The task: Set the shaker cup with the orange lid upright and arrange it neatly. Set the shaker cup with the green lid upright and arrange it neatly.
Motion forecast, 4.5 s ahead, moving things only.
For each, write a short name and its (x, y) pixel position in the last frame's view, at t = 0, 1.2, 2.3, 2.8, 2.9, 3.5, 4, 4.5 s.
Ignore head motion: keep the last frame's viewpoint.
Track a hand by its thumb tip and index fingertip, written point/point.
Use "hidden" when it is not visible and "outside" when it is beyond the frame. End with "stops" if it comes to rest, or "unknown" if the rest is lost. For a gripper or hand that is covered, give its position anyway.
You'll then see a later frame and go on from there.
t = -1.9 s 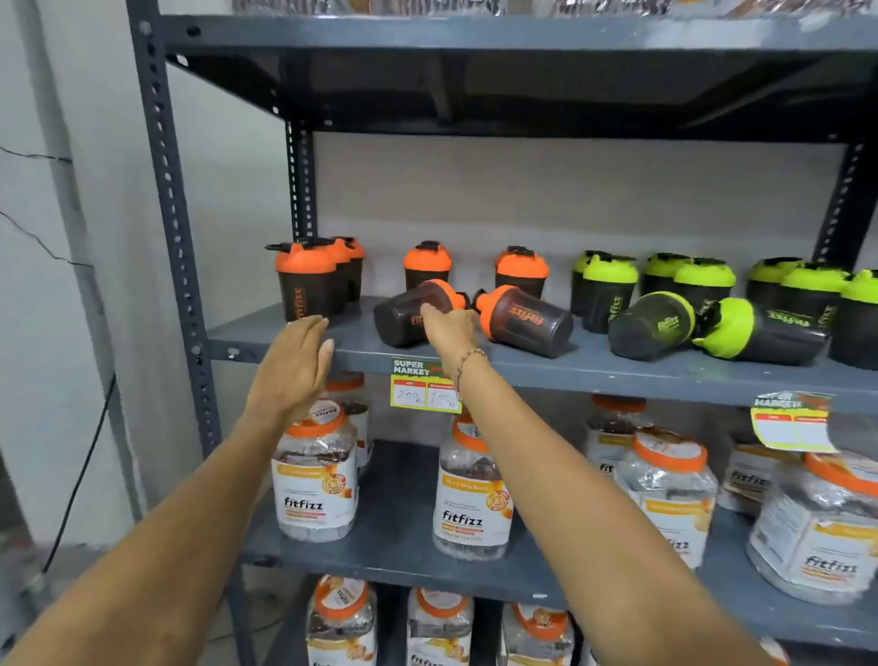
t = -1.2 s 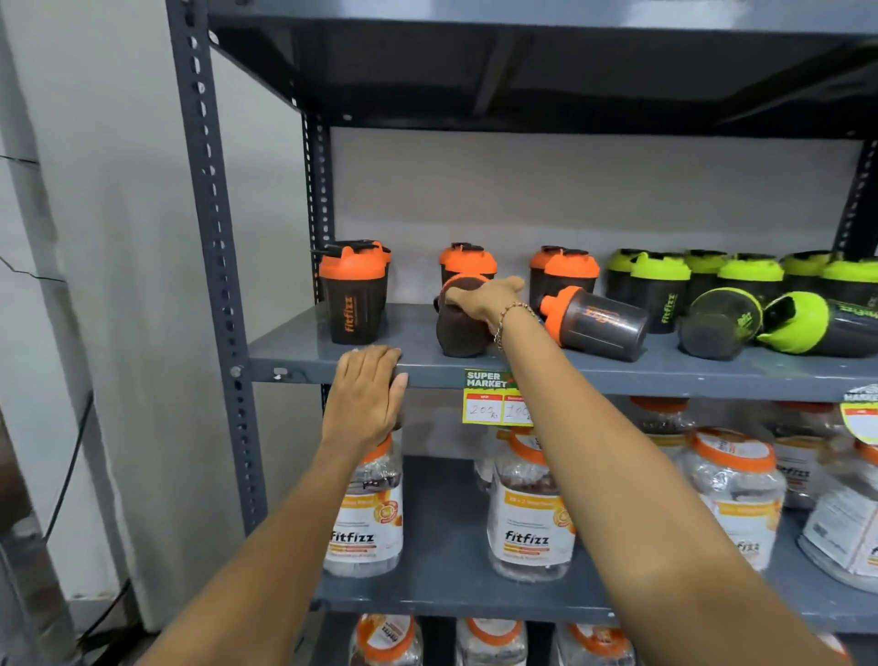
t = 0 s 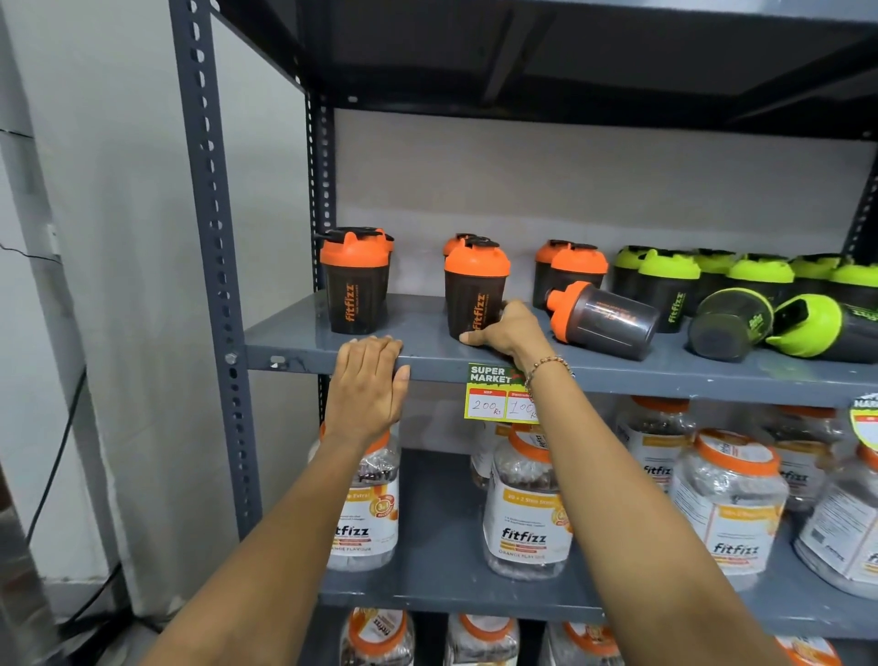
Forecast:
black shaker cup with orange lid: (602, 320) (597, 318) (602, 298) stops
black shaker cup with green lid and raised loop: (731, 324) (731, 324) (731, 324) (731, 324) (731, 324) (731, 324) (727, 326) (723, 299)
left hand: (404, 364)/(392, 347) (562, 371)/(545, 354) (558, 369)/(536, 359) (559, 370)/(537, 364) (561, 369)/(538, 363) (679, 386)/(648, 362) (674, 383)/(643, 367) (671, 383)/(644, 368)
right hand: (458, 337)/(494, 316) (615, 341)/(626, 296) (583, 319)/(628, 302) (586, 333)/(632, 309) (603, 335)/(639, 313) (761, 326)/(759, 344) (735, 289)/(770, 320) (709, 315)/(756, 310)

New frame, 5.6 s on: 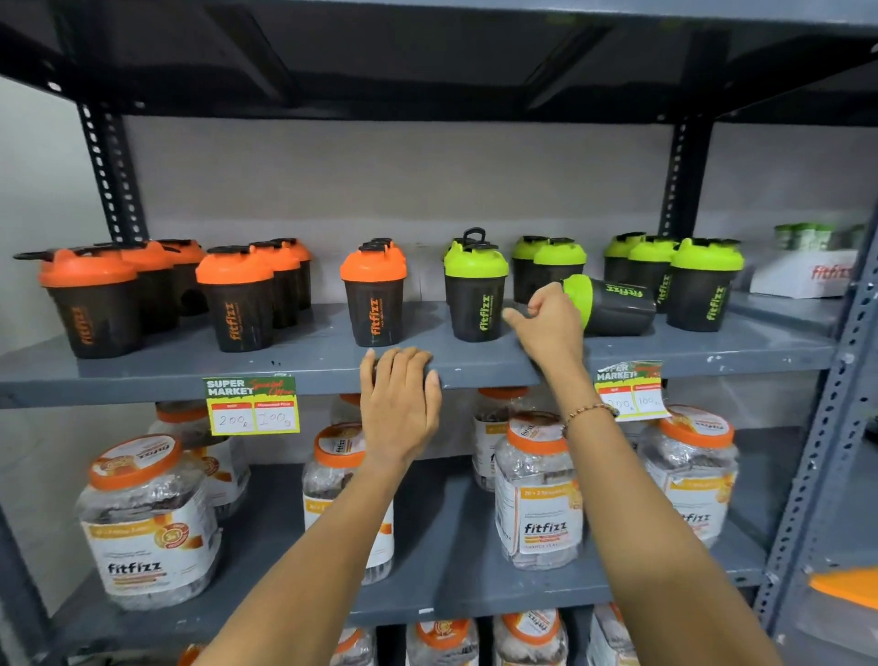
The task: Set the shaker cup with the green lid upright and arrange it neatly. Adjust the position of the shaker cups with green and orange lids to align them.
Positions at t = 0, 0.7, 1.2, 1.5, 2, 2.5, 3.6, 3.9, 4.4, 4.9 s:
black shaker cup with green lid: (608, 306) (604, 305) (604, 299) (588, 285) stops
left hand: (430, 370)/(424, 358) (555, 365)/(535, 351) (558, 364)/(537, 352) (561, 362)/(538, 353) (556, 366)/(537, 354) (562, 328)/(547, 334) (616, 328)/(555, 306) (619, 327)/(559, 306) (620, 327)/(561, 307) (555, 293)/(541, 298)
right hand: (505, 309)/(531, 304) (623, 322)/(620, 269) (602, 318)/(623, 305) (569, 302)/(585, 303) (564, 308)/(611, 293) (623, 322)/(649, 303) (689, 324)/(707, 298) (692, 324)/(707, 299) (696, 325)/(712, 296) (672, 323)/(676, 329)

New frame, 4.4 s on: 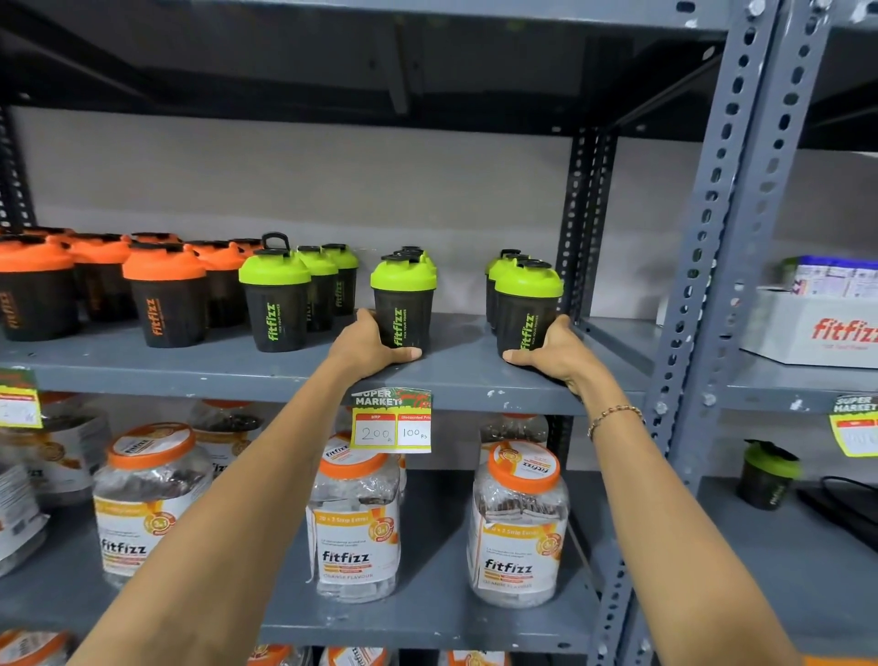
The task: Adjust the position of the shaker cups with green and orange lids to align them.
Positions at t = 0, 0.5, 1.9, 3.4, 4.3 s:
black shaker cup with orange lid: (33, 288) (33, 288) (33, 288) (33, 286) (60, 285)
black shaker cup with green lid and raised loop: (276, 299) (276, 299) (272, 296) (254, 301) (254, 301)
left hand: (421, 350)/(376, 323) (315, 307)/(308, 311) (178, 336)/(141, 321) outside outside
right hand: (504, 354)/(544, 325) (455, 350)/(459, 357) (246, 344)/(307, 317) outside/(62, 298) outside/(70, 305)

